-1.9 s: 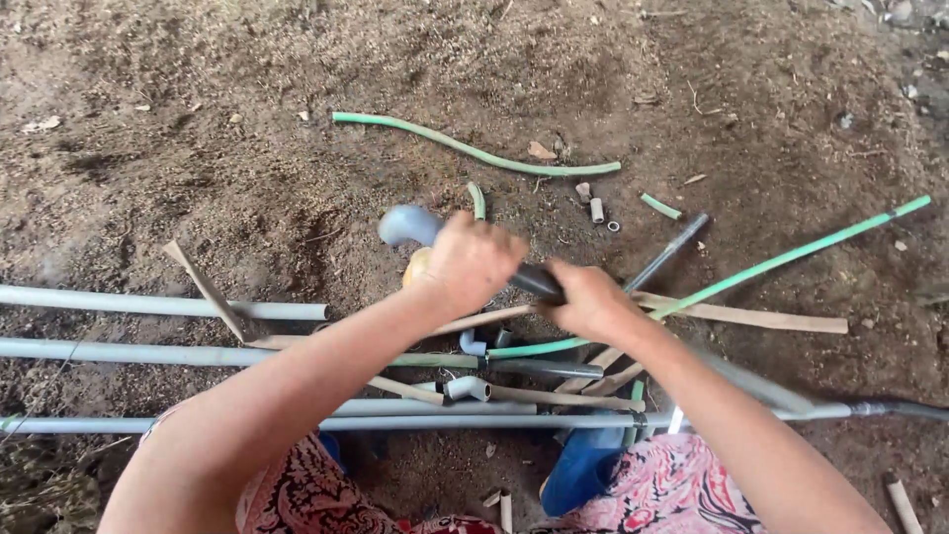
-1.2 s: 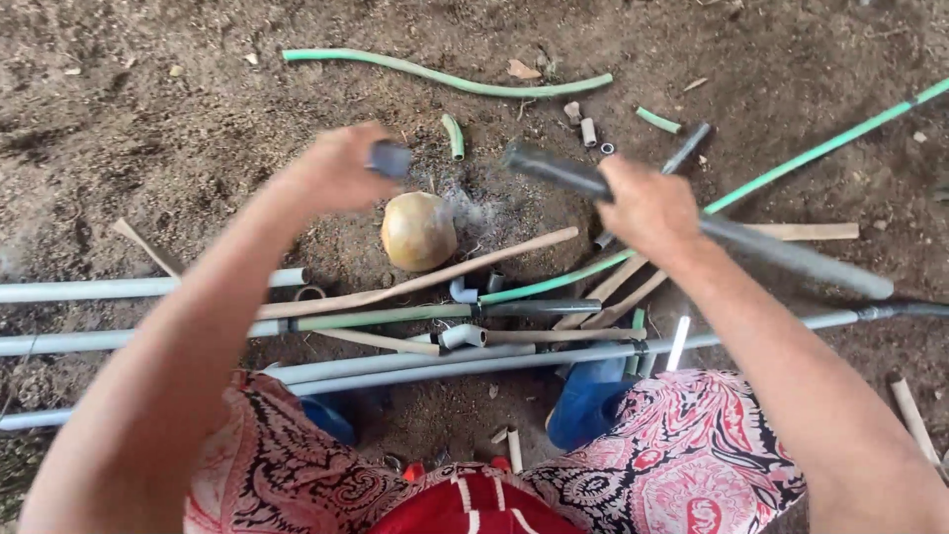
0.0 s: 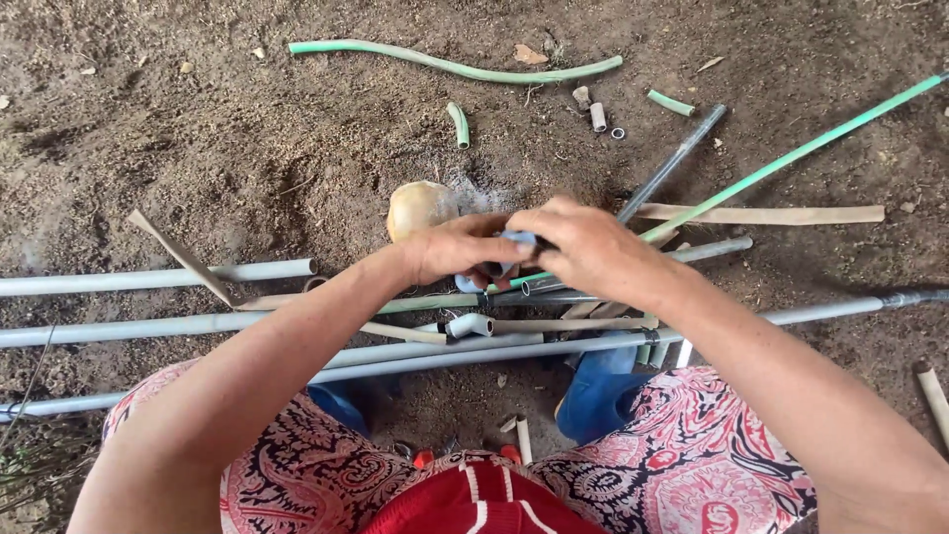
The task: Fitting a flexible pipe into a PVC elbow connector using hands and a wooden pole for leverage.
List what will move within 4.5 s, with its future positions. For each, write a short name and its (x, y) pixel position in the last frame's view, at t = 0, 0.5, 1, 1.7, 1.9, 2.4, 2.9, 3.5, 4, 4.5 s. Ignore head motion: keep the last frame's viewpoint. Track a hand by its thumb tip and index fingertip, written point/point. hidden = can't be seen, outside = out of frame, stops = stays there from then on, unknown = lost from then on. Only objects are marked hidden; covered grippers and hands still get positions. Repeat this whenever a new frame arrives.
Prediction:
grey-blue PVC elbow connector: (509, 249) (616, 184) (634, 204) (509, 275) (502, 272) (534, 214) (532, 230) (523, 230) (537, 209) (564, 191)
long kinked tan flexible hose: (282, 301) (364, 290) (270, 200) outside outside outside outside outside outside outside
left hand: (533, 249)/(529, 239) (423, 279)/(422, 270) (369, 212)/(372, 194) (359, 122)/(363, 72) (380, 84)/(380, 54) (541, 60)/(543, 92) outside/(497, 40) (542, 16)/(520, 62) (511, 5)/(492, 46) (573, 123)/(556, 112)
right hand: (547, 247)/(503, 210) (622, 213)/(636, 166) (607, 187)/(616, 166) (458, 276)/(473, 243) (459, 264)/(474, 248) (475, 176)/(492, 156) (481, 196)/(504, 192) (476, 184)/(490, 189) (513, 96)/(502, 122) (593, 44)/(521, 97)

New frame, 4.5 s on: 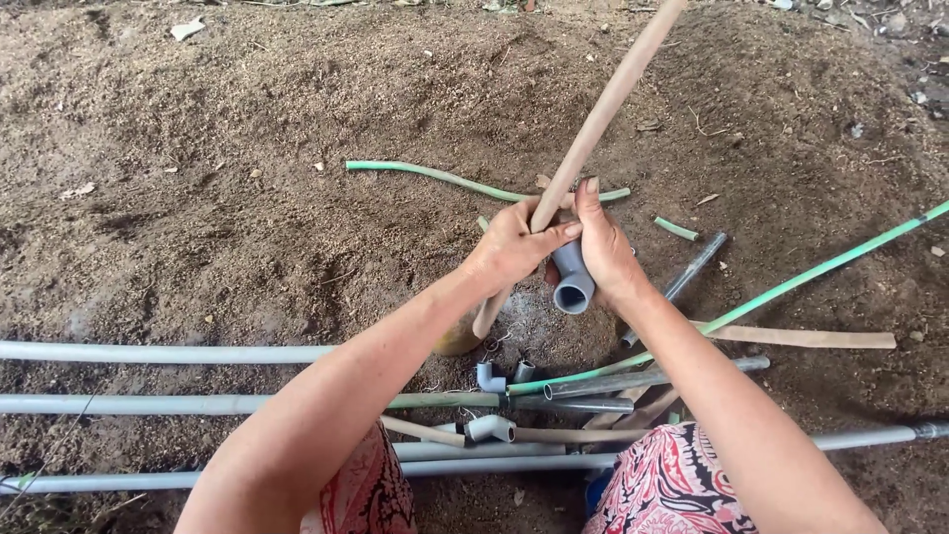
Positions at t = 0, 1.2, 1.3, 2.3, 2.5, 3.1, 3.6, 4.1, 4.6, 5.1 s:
grey-blue PVC elbow connector: (571, 277) (511, 287) (510, 288) (516, 285) (515, 291) (522, 300) (530, 302) (513, 265) (509, 266) (528, 266)
long kinked tan flexible hose: (601, 119) (316, 98) (316, 98) (370, 86) (370, 90) (373, 92) (408, 95) (369, 93) (322, 110) (346, 101)
left hand: (578, 228)/(564, 220) (398, 116)/(400, 139) (401, 117)/(402, 140) (443, 105)/(436, 131) (443, 105)/(436, 133) (447, 104)/(441, 132) (489, 134)/(489, 155) (461, 112)/(457, 136) (377, 95)/(385, 121) (403, 95)/(403, 116)
right hand: (590, 175)/(538, 208) (505, 281)/(500, 267) (503, 281)/(499, 267) (509, 277)/(501, 244) (487, 262)/(494, 253) (495, 265)/(506, 261) (499, 272)/(513, 238) (495, 274)/(507, 249) (477, 304)/(501, 212) (524, 302)/(508, 267)

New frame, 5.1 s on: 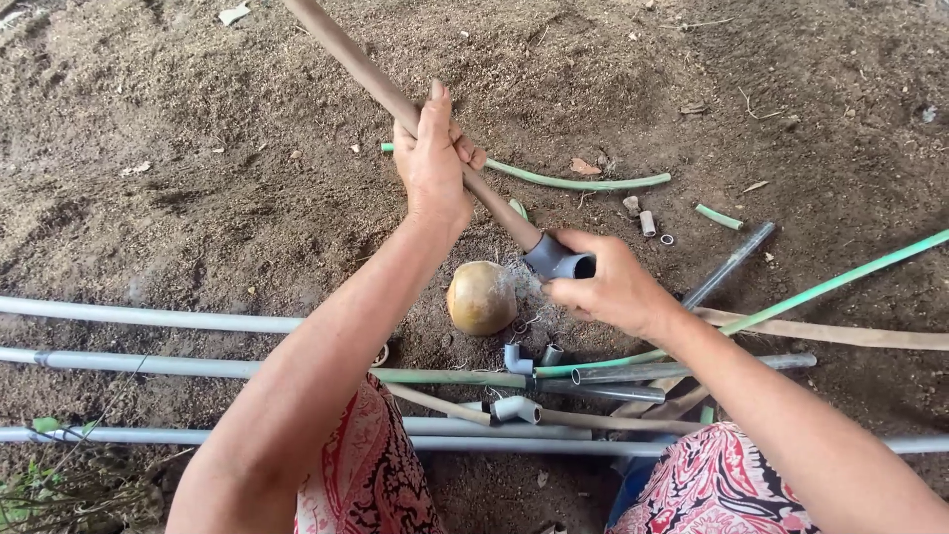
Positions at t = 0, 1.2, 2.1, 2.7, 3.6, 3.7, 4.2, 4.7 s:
grey-blue PVC elbow connector: (558, 260) (560, 306) (555, 322) (562, 333) (587, 378) (591, 370) (613, 359) (654, 380)
long kinked tan flexible hose: (383, 92) (539, 117) (642, 135) (614, 132) (544, 158) (542, 161) (551, 169) (538, 177)
left hand: (438, 86)/(437, 107) (589, 232)/(575, 216) (597, 270)/(584, 248) (581, 278)/(577, 205) (582, 244)/(572, 220) (581, 244)/(572, 224) (598, 241)/(582, 214) (584, 230)/(570, 203)
right hand: (552, 296)/(536, 261) (554, 278)/(552, 270) (569, 240)/(573, 221) (561, 253)/(565, 226) (547, 267)/(548, 239) (551, 268)/(550, 247) (569, 256)/(567, 243) (559, 262)/(568, 237)

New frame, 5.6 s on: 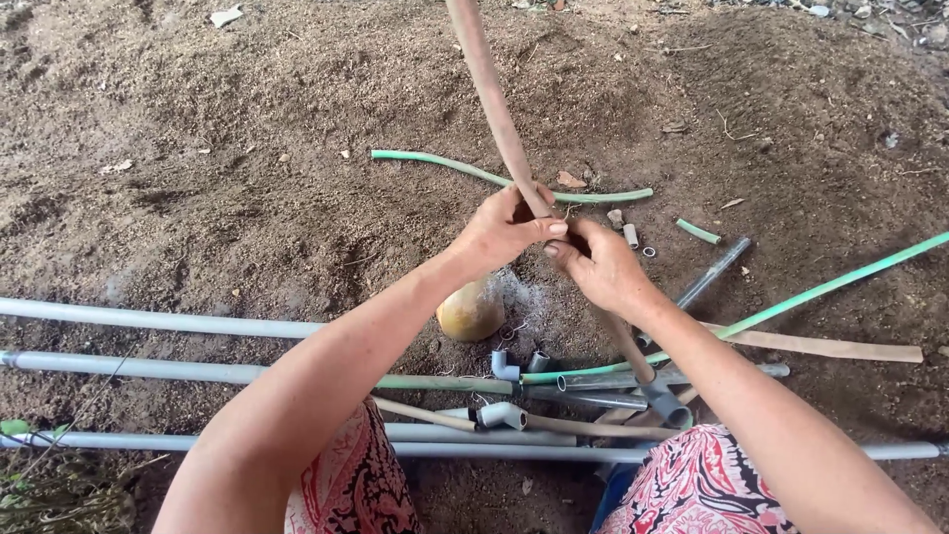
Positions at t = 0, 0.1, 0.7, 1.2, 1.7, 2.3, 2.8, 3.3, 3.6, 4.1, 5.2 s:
grey-blue PVC elbow connector: (666, 405) (692, 402) hidden hidden (693, 413) (574, 370) (567, 401) (541, 377) (557, 349) (540, 324) (613, 339)
long kinked tan flexible hose: (526, 185) (523, 183) (514, 204) (478, 198) (493, 188) (621, 182) (632, 173) (665, 168) (620, 171) (604, 159) (503, 159)
left hand: (567, 225)/(552, 203) (573, 227)/(557, 205) (513, 141)/(500, 142) (333, 73)/(371, 92) (487, 135)/(504, 161) (601, 329)/(579, 281) (624, 337)/(598, 314) (615, 352)/(589, 324) (613, 311)/(589, 287) (586, 278)/(566, 256) (566, 188)/(543, 204)
right hand: (540, 253)/(549, 242) (547, 250)/(559, 238) (552, 265)/(560, 235) (554, 268)/(558, 248) (537, 269)/(552, 241) (585, 205)/(588, 210) (599, 185)/(604, 210) (628, 169)/(617, 201) (579, 192)/(585, 218) (543, 200)/(568, 190) (531, 258)/(556, 255)

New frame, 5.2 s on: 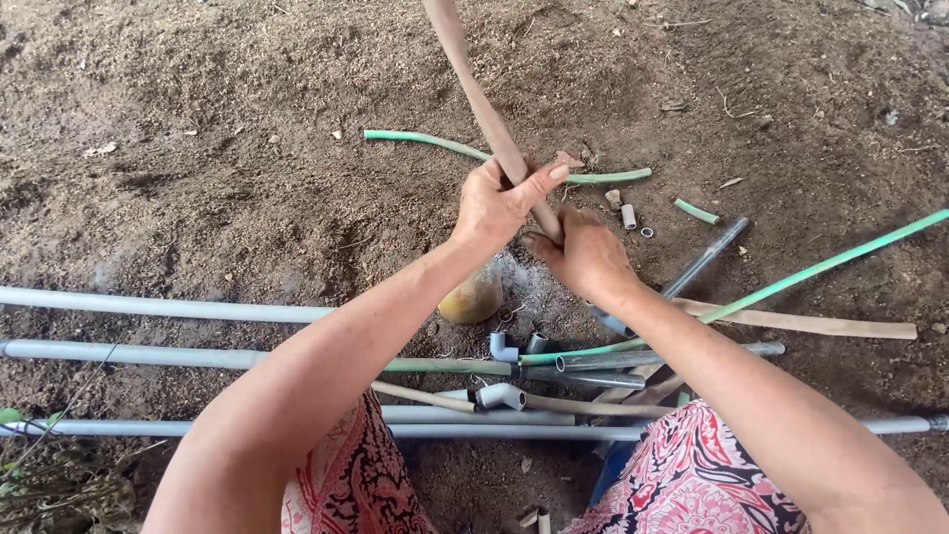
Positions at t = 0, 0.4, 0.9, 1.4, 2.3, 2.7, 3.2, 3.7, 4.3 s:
grey-blue PVC elbow connector: (609, 320) (628, 317) hidden hidden (593, 221) (593, 245) (597, 258) (572, 278) (561, 279)
long kinked tan flexible hose: (497, 136) (482, 139) (467, 151) (449, 154) (275, 235) (276, 211) (291, 181) (295, 174) (290, 190)
left hand: (563, 166)/(538, 183) (562, 163)/(530, 188) (573, 180)/(543, 197) (516, 154)/(499, 192) (494, 250)/(483, 231) (490, 259)/(477, 239) (493, 240)/(481, 231) (472, 250)/(467, 244) (470, 268)/(468, 247)
right hand: (527, 239)/(552, 236) (521, 246)/(546, 239) (538, 248)/(557, 244) (534, 262)/(541, 252) (584, 186)/(600, 159) (565, 248)/(577, 211) (573, 233)/(583, 237) (561, 294)/(555, 258) (559, 297)/(555, 270)

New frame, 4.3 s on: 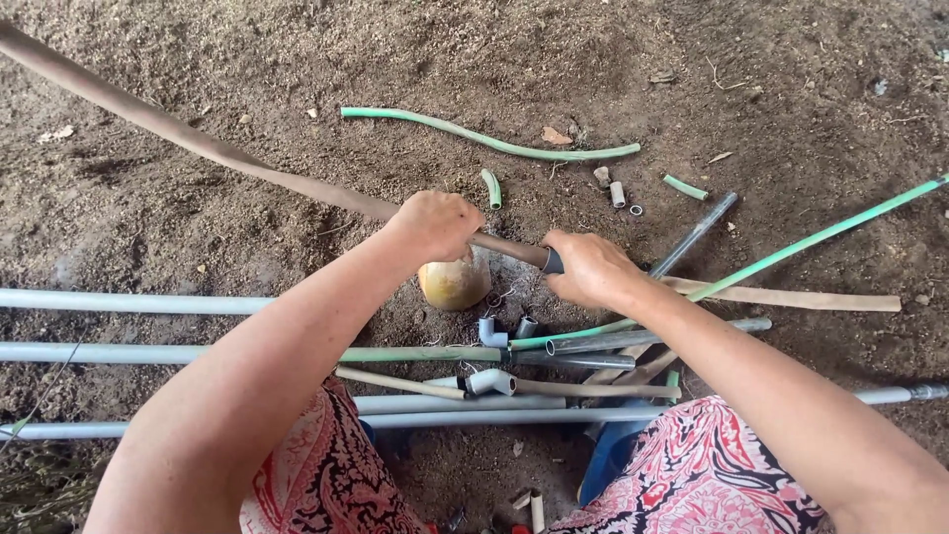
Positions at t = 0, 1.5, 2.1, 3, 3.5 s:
grey-blue PVC elbow connector: (555, 261) (567, 318) (593, 309) (612, 303) (563, 282)
long kinked tan flexible hose: (259, 171) (339, 255) (336, 222) (360, 213) (316, 195)
left hand: (459, 250)/(456, 227) (343, 309)/(337, 290) (371, 311)/(370, 287) (472, 356)/(474, 335) (490, 293)/(492, 279)
right hand: (553, 280)/(548, 251) (551, 305)/(546, 295) (575, 300)/(571, 280) (599, 283)/(594, 270) (550, 259)/(546, 250)

